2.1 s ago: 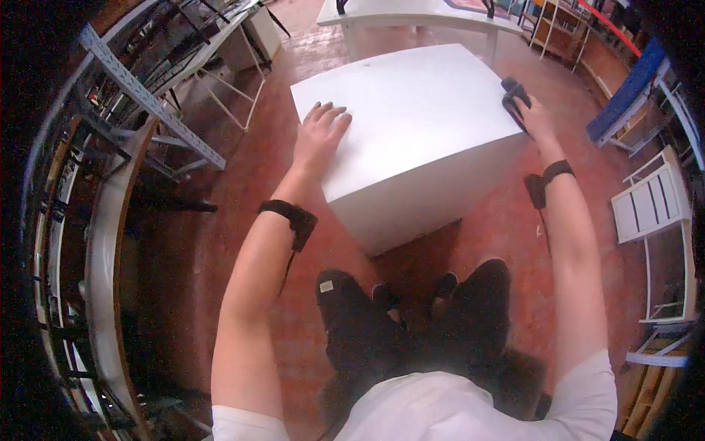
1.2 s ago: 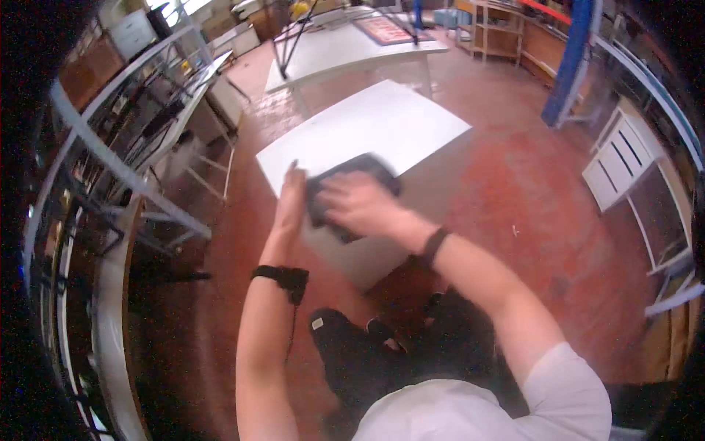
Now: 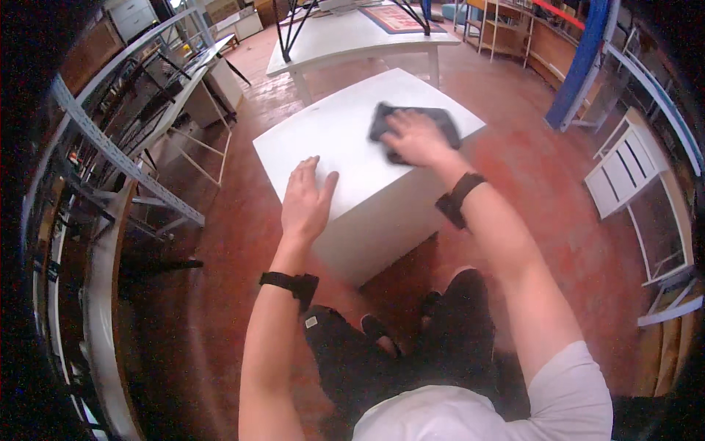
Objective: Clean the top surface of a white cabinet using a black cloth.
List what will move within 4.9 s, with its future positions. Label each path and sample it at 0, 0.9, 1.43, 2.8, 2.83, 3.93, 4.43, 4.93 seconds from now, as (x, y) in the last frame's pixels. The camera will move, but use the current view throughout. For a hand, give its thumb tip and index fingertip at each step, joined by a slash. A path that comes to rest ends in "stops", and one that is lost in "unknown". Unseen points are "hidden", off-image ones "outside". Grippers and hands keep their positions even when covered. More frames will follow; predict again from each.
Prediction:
black cloth: (414, 132) (385, 134) (404, 127) (471, 141) (470, 141) (462, 162) (439, 200) (436, 192)
white cabinet: (370, 173) (370, 173) (370, 173) (370, 173) (370, 173) (364, 175) (355, 184) (350, 182)
left hand: (332, 176)/(312, 158) (328, 175)/(305, 151) (345, 179)/(316, 144) (334, 190)/(316, 174) (332, 189)/(313, 174) (274, 158)/(251, 147) (264, 160)/(239, 159) (305, 163)/(273, 149)
right hand: (386, 144)/(392, 123) (355, 144)/(360, 132) (370, 140)/(377, 118) (461, 130)/(486, 130) (460, 130)/(484, 130) (452, 147)/(475, 153) (427, 188)/(455, 184) (416, 205)/(418, 167)

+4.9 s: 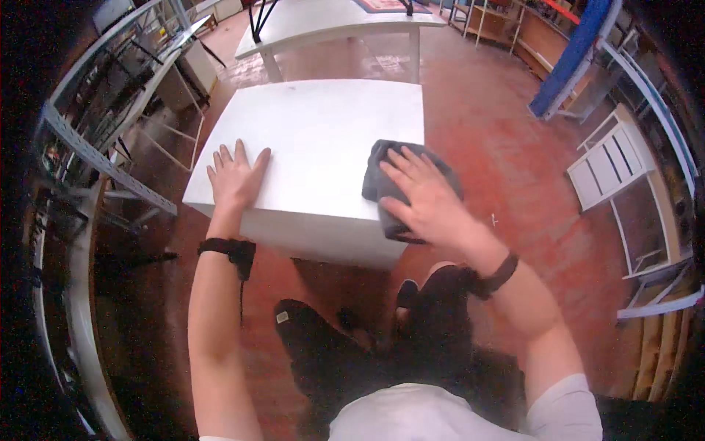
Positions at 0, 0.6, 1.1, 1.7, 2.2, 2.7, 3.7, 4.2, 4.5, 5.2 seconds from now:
black cloth: (408, 187) (409, 96) (412, 148) (403, 113) (406, 130) (413, 116) (404, 117) stops
left hand: (268, 155)/(235, 141) (275, 147)/(242, 137) (269, 152)/(238, 141) (266, 151)/(239, 140) (267, 151)/(241, 139) (274, 155)/(245, 140) (337, 157)/(321, 128) (337, 157)/(325, 133) (337, 155)/(323, 129) (356, 193)/(348, 156)
right hand: (385, 201)/(388, 160) (395, 95)/(402, 77) (387, 165)/(383, 132) (390, 118)/(397, 93) (394, 143)/(391, 113) (388, 118)/(397, 95) (381, 123)/(387, 97) (382, 120)/(390, 95) stops

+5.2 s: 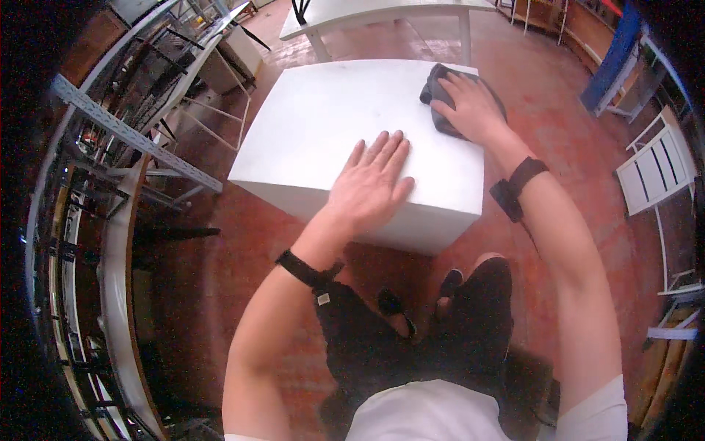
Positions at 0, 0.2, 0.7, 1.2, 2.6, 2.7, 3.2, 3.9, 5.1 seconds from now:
black cloth: (459, 101) (457, 104) (454, 108) (452, 106) (456, 103) (456, 94) (447, 100) (460, 119) (470, 106)
left hand: (408, 179)/(401, 139) (417, 155)/(395, 117) (334, 124)/(304, 105) (364, 157)/(332, 125) (284, 142)/(254, 132) (290, 144)/(258, 134) (284, 134)/(254, 130) (279, 160)/(250, 157) (241, 169)/(252, 167)
right hand: (435, 104)/(445, 78) (433, 108)/(444, 82) (434, 111)/(444, 85) (432, 108)/(442, 82) (443, 116)/(441, 92) (450, 110)/(438, 89) (435, 110)/(433, 83) (451, 120)/(457, 97) (431, 112)/(439, 93)

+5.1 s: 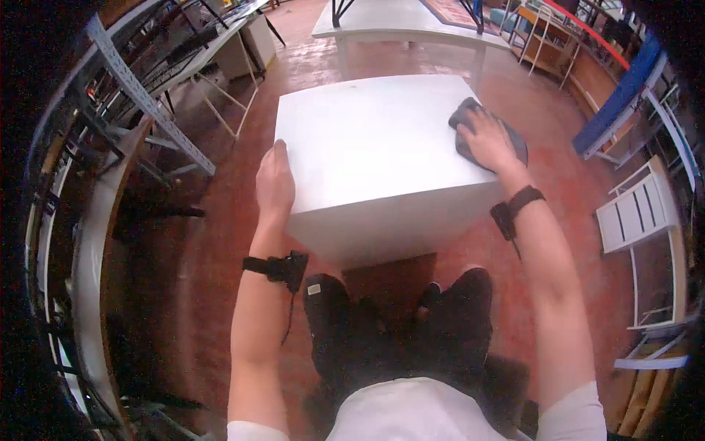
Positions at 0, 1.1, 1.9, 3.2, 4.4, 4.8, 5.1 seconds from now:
black cloth: (485, 135) (455, 134) (477, 130) (336, 149) (479, 136) stops
left hand: (270, 147)/(276, 150) (269, 128)/(277, 138) (269, 133)/(275, 137) (259, 137)/(268, 132) (396, 172)/(390, 140) (363, 201)/(368, 165) (356, 186)/(352, 148)
right hand: (451, 133)/(459, 119) (421, 133)/(430, 117) (451, 121)/(462, 107) (299, 167)/(302, 147) (456, 128)/(468, 111) stops

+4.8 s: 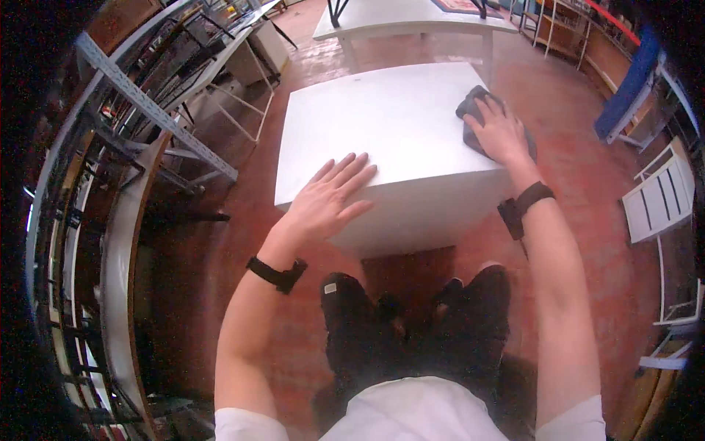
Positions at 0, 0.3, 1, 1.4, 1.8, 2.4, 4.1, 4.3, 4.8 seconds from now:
left hand: (367, 201)/(371, 164) (361, 186)/(357, 147) (355, 165)/(349, 134) (360, 168)/(353, 135) (367, 169)/(360, 136) (362, 171)/(359, 137) (355, 172)/(359, 129) stops

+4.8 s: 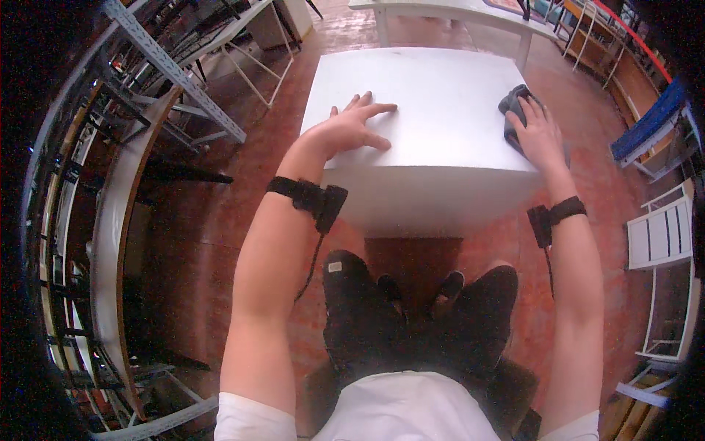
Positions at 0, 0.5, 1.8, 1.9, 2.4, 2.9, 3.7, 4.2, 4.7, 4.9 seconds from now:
black cloth: (525, 121) (525, 121) (524, 119) (524, 120) (399, 147) (498, 139) (523, 123) (361, 136) (531, 123) (530, 122)
left hand: (385, 153)/(393, 107) (385, 151)/(396, 107) (339, 122)/(333, 103) (334, 115)/(327, 103) (309, 107)/(316, 106) (329, 112)/(324, 103) (322, 109)/(324, 103) (299, 111)/(310, 101) (353, 145)/(357, 129) (359, 146)/(367, 129)
right hand: (510, 116)/(524, 98) (510, 115)/(524, 98) (511, 120)/(519, 100) (505, 123)/(510, 103) (373, 168)/(360, 138) (467, 150)/(462, 125) (509, 121)/(513, 105) (332, 145)/(334, 121) (524, 122)/(532, 106) (524, 119)/(536, 104)

